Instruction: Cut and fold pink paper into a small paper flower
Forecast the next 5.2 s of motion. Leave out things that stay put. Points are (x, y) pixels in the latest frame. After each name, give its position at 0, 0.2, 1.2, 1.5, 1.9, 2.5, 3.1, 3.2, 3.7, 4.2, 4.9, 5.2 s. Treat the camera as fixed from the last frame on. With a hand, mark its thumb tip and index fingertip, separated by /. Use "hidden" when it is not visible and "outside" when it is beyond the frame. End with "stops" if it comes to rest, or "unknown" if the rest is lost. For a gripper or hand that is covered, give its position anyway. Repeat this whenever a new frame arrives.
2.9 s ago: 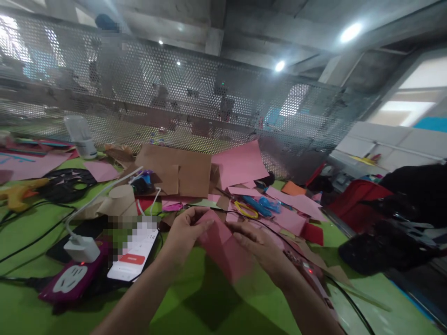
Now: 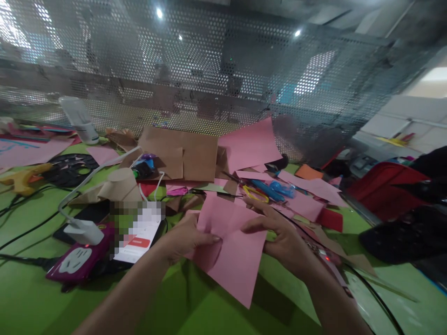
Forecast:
creased pink paper square: (227, 244) (225, 235) (239, 210) (246, 214) (238, 214) (230, 251) (225, 233) (229, 232) (237, 243) (230, 216) (240, 222) (245, 226)
left hand: (223, 239)/(219, 226) (220, 241)/(219, 228) (226, 219)/(226, 228) (234, 226)/(233, 227) (233, 234)/(230, 230) (231, 232)/(227, 236) (216, 211)/(211, 212) (217, 214)/(211, 216) (219, 233)/(223, 235) (217, 214)/(215, 222) (221, 218)/(222, 226) (221, 221)/(225, 224)

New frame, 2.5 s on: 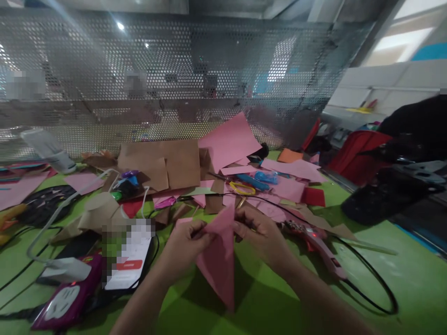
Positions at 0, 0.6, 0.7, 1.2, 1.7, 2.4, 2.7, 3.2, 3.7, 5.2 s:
creased pink paper square: (219, 251) (212, 235) (216, 233) (226, 241) (216, 216) (226, 220) (230, 223) (231, 230) (232, 221) (237, 211)
left hand: (218, 232)/(216, 237) (199, 215)/(196, 217) (201, 218)/(197, 220) (208, 236)/(212, 237) (202, 217)/(203, 226) (207, 221)/(210, 228) (208, 223)/(213, 225) (210, 221)/(216, 225) (219, 226)/(225, 217) (222, 251)/(234, 216)
right hand: (229, 223)/(230, 227) (233, 222)/(231, 225) (237, 216)/(235, 218) (239, 219)/(235, 210) (237, 213)/(236, 210) (226, 223)/(228, 230) (229, 223)/(225, 218) (224, 227)/(220, 227) (225, 220)/(222, 228) (226, 219)/(227, 232)

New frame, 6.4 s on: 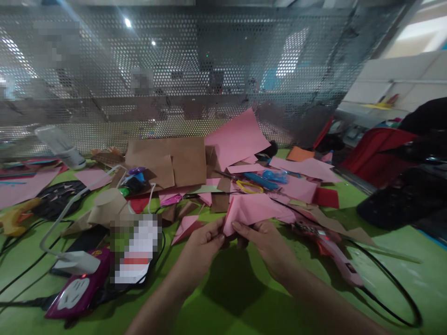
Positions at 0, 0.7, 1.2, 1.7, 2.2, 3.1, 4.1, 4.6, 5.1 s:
creased pink paper square: (247, 210) (248, 211) (250, 212) (251, 212) (249, 215) (247, 217) (252, 227) (259, 230) (244, 236)
left hand: (231, 236)/(239, 219) (235, 249)/(240, 217) (232, 232)/(239, 217) (232, 232)/(239, 218) (222, 232)/(230, 218) (214, 231)/(225, 216) (216, 231)/(224, 211) (219, 233)/(230, 218) (201, 235)/(221, 205)
right hand: (231, 221)/(236, 238) (231, 222)/(241, 241) (232, 223)/(235, 234) (230, 223)/(238, 234) (250, 210)/(250, 216) (256, 206)/(254, 207) (255, 209)/(252, 194) (266, 215)/(254, 209) (250, 221)/(242, 216)

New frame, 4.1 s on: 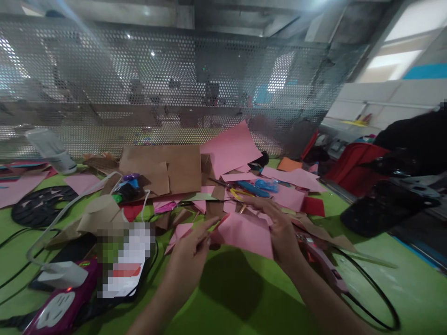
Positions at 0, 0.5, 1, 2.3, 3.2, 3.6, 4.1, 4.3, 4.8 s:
creased pink paper square: (244, 234) (252, 237) (237, 243) (239, 245) (232, 240) (232, 240) (234, 250) stops
left hand: (210, 238)/(218, 218) (213, 240)/(224, 226) (195, 243)/(215, 213) (200, 245)/(218, 215) (215, 236)/(212, 241) (213, 236)/(213, 244) (219, 239)/(217, 257) (216, 237)/(213, 255) (214, 240)/(217, 246)
right hand: (248, 216)/(245, 202) (258, 222)/(246, 216) (243, 228)/(235, 223) (232, 232)/(230, 223) (234, 229)/(235, 230) (233, 231)/(235, 233) (229, 240)/(227, 233) (231, 236)/(229, 232) (230, 236)/(232, 237)

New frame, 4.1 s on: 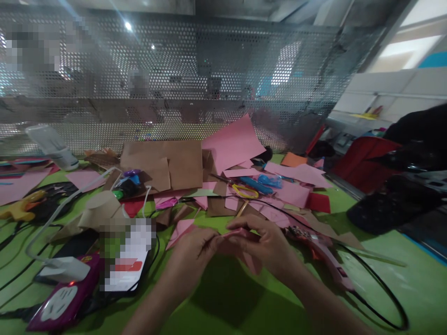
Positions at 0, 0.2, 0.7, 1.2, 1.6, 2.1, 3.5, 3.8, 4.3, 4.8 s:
creased pink paper square: (236, 248) (236, 248) (237, 249) (238, 249) (232, 241) (220, 209) (227, 209) (227, 210) (225, 211) (228, 228)
left hand: (221, 235)/(218, 254) (218, 234)/(215, 251) (216, 236)/(219, 243) (218, 238)/(222, 242) (218, 230)/(219, 245) (210, 217)/(211, 214) (224, 228)/(225, 223) (225, 229)/(226, 224) (222, 227)/(219, 231) (219, 239)/(222, 241)
right hand: (231, 237)/(229, 230) (233, 234)/(231, 229) (232, 233)/(234, 234) (233, 231)/(236, 230) (234, 228)/(235, 220) (225, 227)/(222, 223) (221, 228)/(222, 230) (223, 228)/(222, 231) (218, 230)/(220, 234) (221, 233)/(221, 213)

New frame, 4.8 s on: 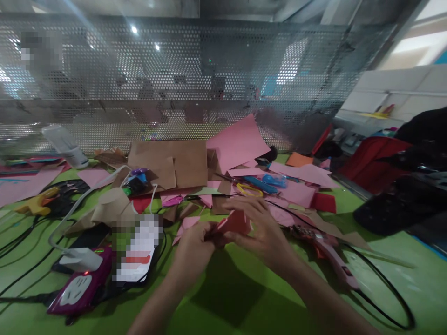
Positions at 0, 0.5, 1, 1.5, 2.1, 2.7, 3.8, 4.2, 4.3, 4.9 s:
creased pink paper square: (233, 225) (236, 240) (238, 242) (240, 250) (246, 242) (247, 241) (229, 224) (234, 237) (233, 238) (242, 247)
left hand: (225, 236)/(228, 237) (226, 234)/(232, 248) (225, 233)/(225, 248) (225, 233)/(228, 243) (211, 224)/(213, 237) (212, 226)/(213, 231) (213, 216)/(213, 227) (222, 221)/(226, 226) (224, 222)/(228, 223) (228, 227)/(233, 234)
right hand: (227, 229)/(227, 210) (228, 227)/(234, 229) (234, 225)/(233, 221) (234, 226)/(236, 230) (242, 220)/(247, 225) (243, 220)/(249, 226) (254, 216)/(246, 199) (239, 226)/(237, 223) (240, 226)/(235, 223) (243, 225)/(238, 227)

